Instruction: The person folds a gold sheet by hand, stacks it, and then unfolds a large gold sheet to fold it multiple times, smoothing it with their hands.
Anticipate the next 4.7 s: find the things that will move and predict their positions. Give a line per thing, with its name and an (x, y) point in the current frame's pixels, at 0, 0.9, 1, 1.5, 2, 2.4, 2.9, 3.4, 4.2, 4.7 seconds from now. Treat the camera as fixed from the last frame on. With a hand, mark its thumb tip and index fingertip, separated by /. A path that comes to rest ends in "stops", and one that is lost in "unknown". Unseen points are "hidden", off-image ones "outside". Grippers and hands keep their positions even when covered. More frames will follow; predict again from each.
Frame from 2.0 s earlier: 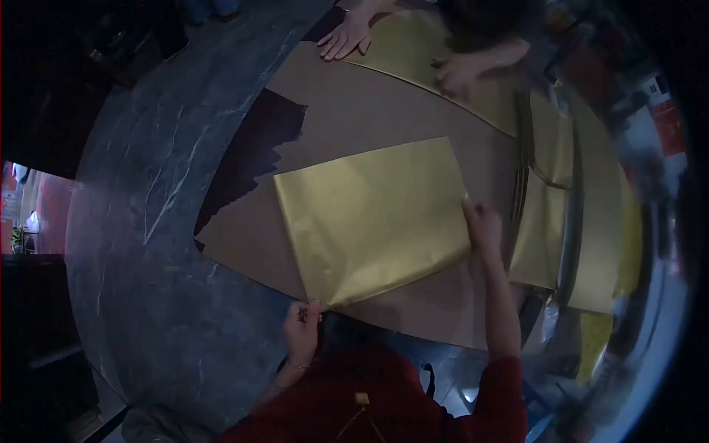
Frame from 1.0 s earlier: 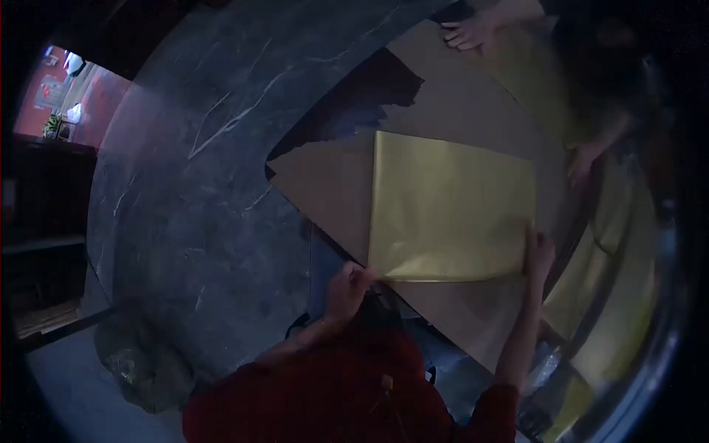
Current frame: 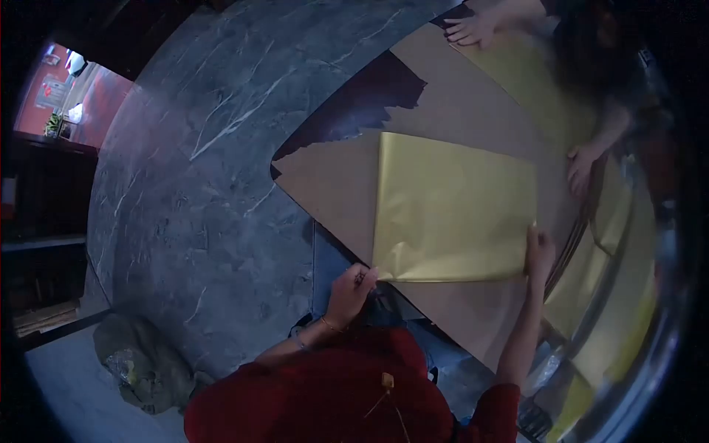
left hand: (375, 269)/(368, 283) (374, 269)/(368, 280) (374, 269)/(367, 281) (373, 272)/(366, 282) (371, 276)/(362, 284) (375, 269)/(374, 257) (380, 283)/(413, 271) (383, 280)/(413, 275) (375, 284)/(390, 276) (384, 278)/(410, 274)
right hand: (530, 226)/(532, 236) (535, 262)/(541, 254) (533, 263)/(539, 254) (531, 260)/(536, 253) (530, 263)/(536, 255) (531, 259)/(535, 251) (532, 257)/(538, 248) (534, 260)/(543, 251) (389, 263)/(411, 224) (443, 262)/(470, 230)

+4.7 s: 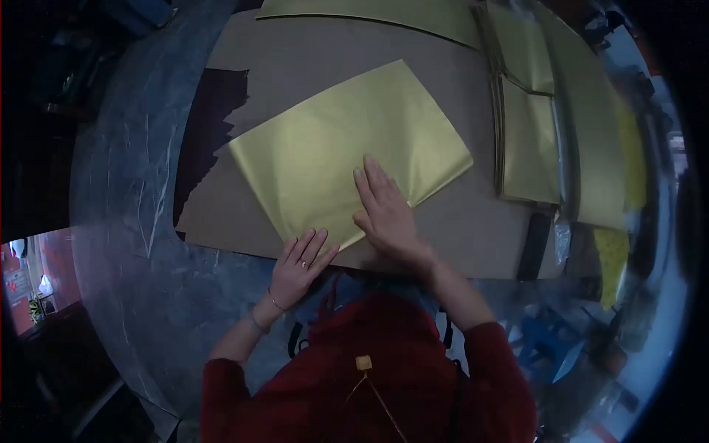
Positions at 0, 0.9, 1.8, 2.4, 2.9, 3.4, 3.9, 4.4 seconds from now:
folded gold paper sheet: (350, 157) (344, 158) (339, 166) (339, 161) (332, 164) (335, 162) (333, 164) (339, 167)
left hand: (316, 262)/(335, 245) (316, 264)/(335, 244) (324, 269)/(332, 245) (334, 242)/(332, 202) (330, 254)/(340, 217) (314, 241)/(329, 210) (288, 197)/(303, 165) (277, 170)/(288, 136)
right hand: (355, 216)/(360, 170) (427, 169)/(434, 132) (406, 142)/(403, 114) (400, 145)/(399, 116) (367, 188)/(358, 153) (344, 286)/(316, 266) (347, 289)/(320, 267) (350, 286)/(323, 267)

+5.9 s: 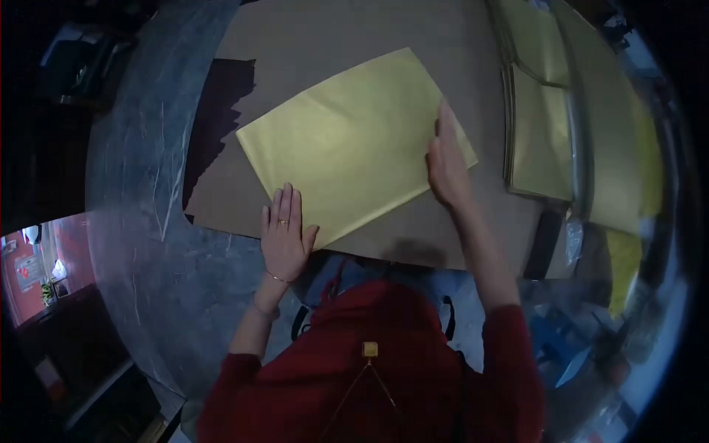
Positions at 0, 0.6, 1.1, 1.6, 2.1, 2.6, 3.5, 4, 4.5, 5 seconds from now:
folded gold paper sheet: (354, 147) (347, 151) (354, 146) (354, 150) (387, 152) (402, 167) (415, 142) (414, 126) (418, 123) (416, 120)
left hand: (314, 224)/(294, 191) (381, 189)/(349, 159) (279, 234)/(240, 221) (298, 253)/(312, 238) (433, 271)/(442, 254) (448, 286)/(457, 268) (333, 163)/(351, 156) (353, 138)/(339, 143) (356, 143)/(340, 135) (354, 144)/(337, 135)
right hand: (431, 139)/(445, 108) (434, 132)/(441, 103) (436, 132)/(442, 104) (444, 193)/(434, 193) (474, 137)/(479, 129) (468, 223)/(449, 192) (476, 200)/(470, 194) (480, 152)/(478, 158) (479, 158)/(489, 147) (475, 155)/(480, 142)

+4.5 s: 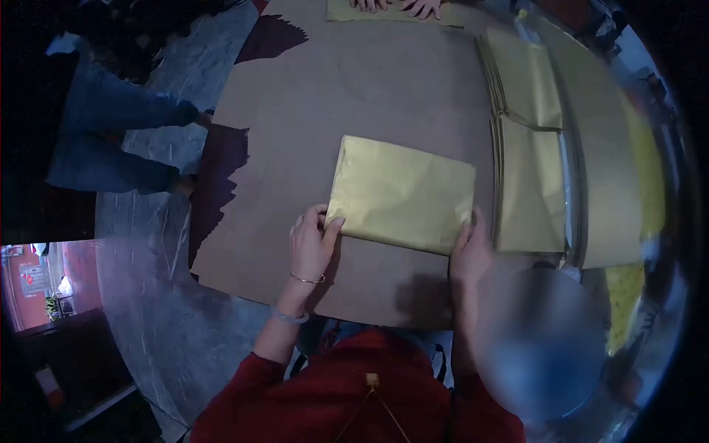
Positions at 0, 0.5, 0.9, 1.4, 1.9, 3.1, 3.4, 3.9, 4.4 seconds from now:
left hand: (341, 220)/(328, 210) (339, 220)/(324, 211) (340, 220)/(325, 209) (342, 219)/(326, 210) (340, 220)/(325, 210) (438, 195)/(432, 159) (440, 194)/(433, 159) (441, 190)/(433, 154) (437, 187)/(430, 151)

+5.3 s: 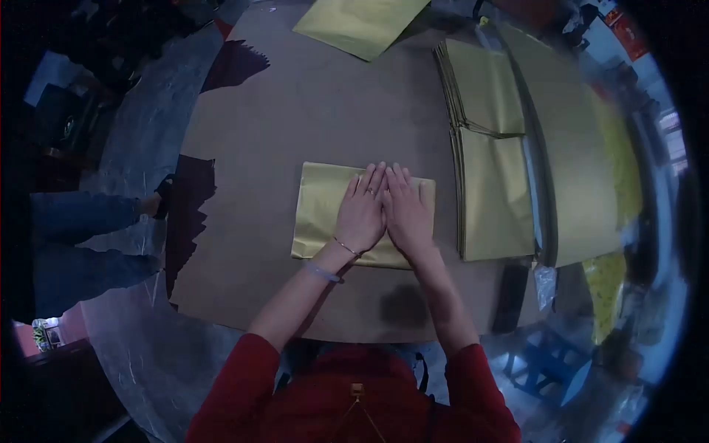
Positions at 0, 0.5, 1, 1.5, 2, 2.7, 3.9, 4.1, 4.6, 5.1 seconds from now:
left hand: (387, 202)/(385, 171) (394, 204)/(385, 171) (346, 191)/(335, 160) (338, 191)/(325, 158) (371, 222)/(368, 188) (360, 221)/(367, 188) (370, 221)/(368, 189) (368, 220)/(366, 190) (410, 244)/(400, 212) (364, 248)/(350, 217)
right hand: (385, 195)/(392, 171) (406, 195)/(417, 172) (408, 195)/(420, 171) (407, 195)/(419, 171) (407, 194)/(420, 172) (356, 221)/(366, 190) (406, 211)/(419, 186) stops

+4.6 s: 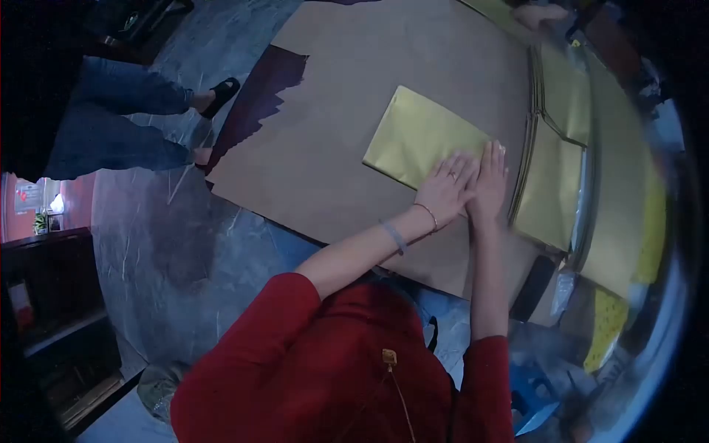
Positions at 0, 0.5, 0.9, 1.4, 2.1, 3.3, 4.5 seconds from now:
folded gold paper sheet: (432, 144) (433, 149) (435, 149) (442, 155) (444, 155) (441, 153) (445, 142)
left hand: (472, 192)/(471, 159) (432, 178)/(429, 144) (402, 170)/(395, 134) (396, 171)/(387, 132) (395, 168)/(391, 132) (424, 125)/(416, 91) (415, 95)/(410, 85)
right hand: (475, 162)/(490, 143) (475, 161)/(490, 144) (477, 162)/(493, 144) (417, 144)/(433, 121) (470, 178)/(488, 160) (464, 161)/(480, 144) (504, 152)/(505, 144)

